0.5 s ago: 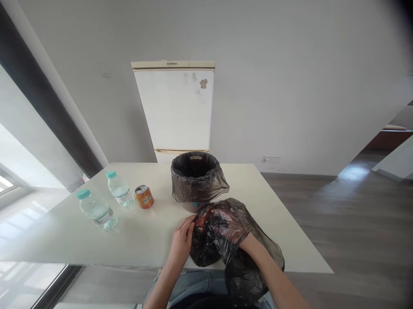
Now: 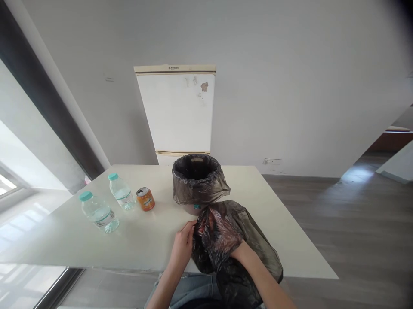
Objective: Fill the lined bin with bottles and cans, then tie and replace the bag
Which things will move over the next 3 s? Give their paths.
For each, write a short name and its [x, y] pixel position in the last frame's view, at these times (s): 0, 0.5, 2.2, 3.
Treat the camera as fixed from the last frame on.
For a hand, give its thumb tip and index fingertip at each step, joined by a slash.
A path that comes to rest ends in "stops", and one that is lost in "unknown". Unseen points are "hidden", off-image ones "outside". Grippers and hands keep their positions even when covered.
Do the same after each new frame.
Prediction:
orange soda can: [206, 225] hidden [214, 256] [128, 219]
loose black trash bag: [239, 245] [238, 249] [232, 255] [232, 255]
left hand: [193, 226]/[199, 224] [193, 226]/[200, 225] [212, 263]/[207, 236] [141, 222]/[126, 224]

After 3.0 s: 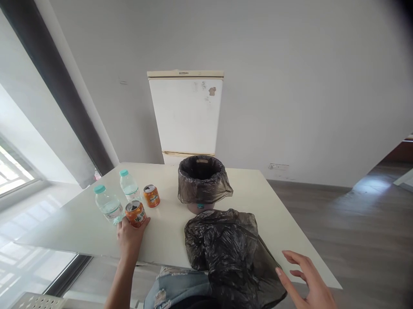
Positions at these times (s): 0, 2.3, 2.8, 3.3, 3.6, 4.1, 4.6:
loose black trash bag: [231, 254] [268, 254] [258, 261] [229, 261] [220, 256] [227, 245] [244, 245]
left hand: [147, 217]/[133, 219] [204, 244]/[208, 242] [204, 254]/[215, 243] [165, 228]/[170, 218] [163, 231]/[169, 229] [162, 219]/[161, 213] [231, 260]/[237, 241]
right hand: [280, 269]/[284, 254] [348, 244]/[355, 239] [299, 261]/[295, 237] [306, 231]/[300, 231] [251, 205]/[246, 210] [267, 208]/[266, 212] [278, 217]/[282, 221]

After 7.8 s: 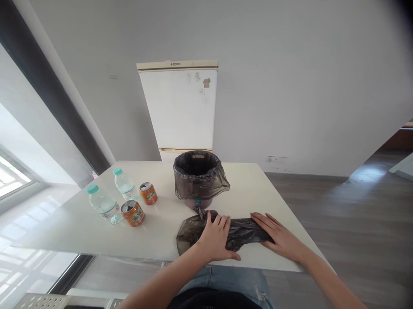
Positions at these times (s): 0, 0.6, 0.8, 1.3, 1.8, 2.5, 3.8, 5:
left hand: [242, 255]/[232, 218] [209, 237]/[207, 223] [224, 247]/[214, 217] [249, 241]/[242, 219] [216, 237]/[213, 224] [224, 237]/[220, 220] [256, 231]/[250, 214] [269, 243]/[258, 216]
right hand: [260, 238]/[251, 217] [269, 235]/[259, 214] [273, 244]/[265, 211] [241, 232]/[236, 213] [252, 233]/[247, 214] [271, 226]/[266, 208] [270, 225]/[262, 212] [270, 225]/[262, 212]

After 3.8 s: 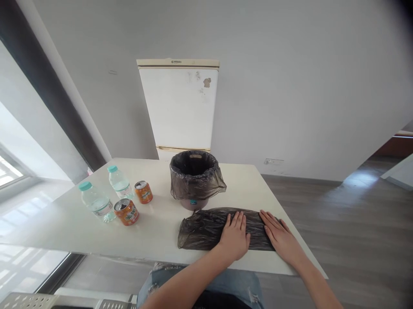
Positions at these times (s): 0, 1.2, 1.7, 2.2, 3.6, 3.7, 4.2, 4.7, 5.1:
loose black trash bag: [230, 229] [231, 228] [233, 229] [232, 230] [239, 228] [239, 228] [243, 228] [254, 226] [256, 226]
left hand: [251, 233]/[246, 215] [263, 246]/[253, 218] [238, 235]/[233, 218] [230, 241]/[225, 222] [204, 234]/[205, 225] [205, 234]/[205, 225] [204, 234]/[204, 220] [223, 243]/[221, 220] [265, 248]/[247, 212]
right hand: [264, 227]/[258, 214] [265, 227]/[257, 214] [264, 228]/[257, 214] [264, 228]/[257, 214] [288, 220]/[282, 219] [287, 221]/[280, 220] [287, 220]/[287, 215] [298, 224]/[301, 220] [298, 222]/[301, 218]

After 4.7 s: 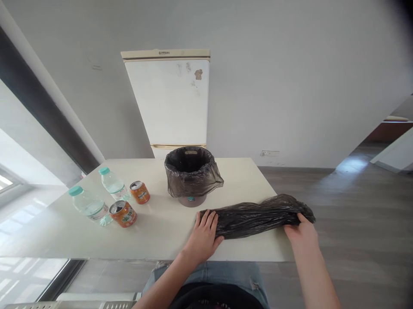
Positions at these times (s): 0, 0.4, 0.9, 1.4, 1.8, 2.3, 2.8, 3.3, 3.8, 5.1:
loose black trash bag: [253, 218] [254, 218] [261, 215] [250, 220] [234, 218] [230, 222] [229, 222] [230, 222] [232, 223] [234, 228]
left hand: [223, 237]/[220, 215] [264, 240]/[245, 205] [259, 238]/[243, 203] [239, 232]/[227, 205] [205, 215]/[207, 203] [217, 219]/[217, 202] [230, 226]/[226, 207] [229, 226]/[225, 207] [229, 227]/[225, 207] [239, 222]/[232, 203]
right hand: [295, 213]/[298, 209] [295, 212]/[298, 208] [306, 211]/[308, 207] [281, 200]/[278, 196] [224, 223]/[214, 205] [236, 213]/[228, 198] [229, 217]/[224, 203] [229, 219]/[224, 204] [230, 214]/[226, 205] [241, 205]/[238, 205]

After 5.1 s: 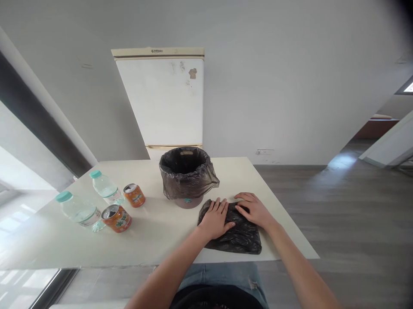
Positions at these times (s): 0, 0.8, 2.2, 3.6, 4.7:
loose black trash bag: [232, 228] [229, 229] [229, 230] [226, 227] [232, 246]
left hand: [236, 222]/[229, 203] [233, 222]/[229, 202] [238, 241]/[229, 210] [227, 232]/[228, 216] [196, 254]/[206, 251]
right hand: [238, 205]/[235, 205] [228, 214]/[224, 199] [235, 212]/[226, 199] [232, 226]/[228, 210] [266, 248]/[252, 243]

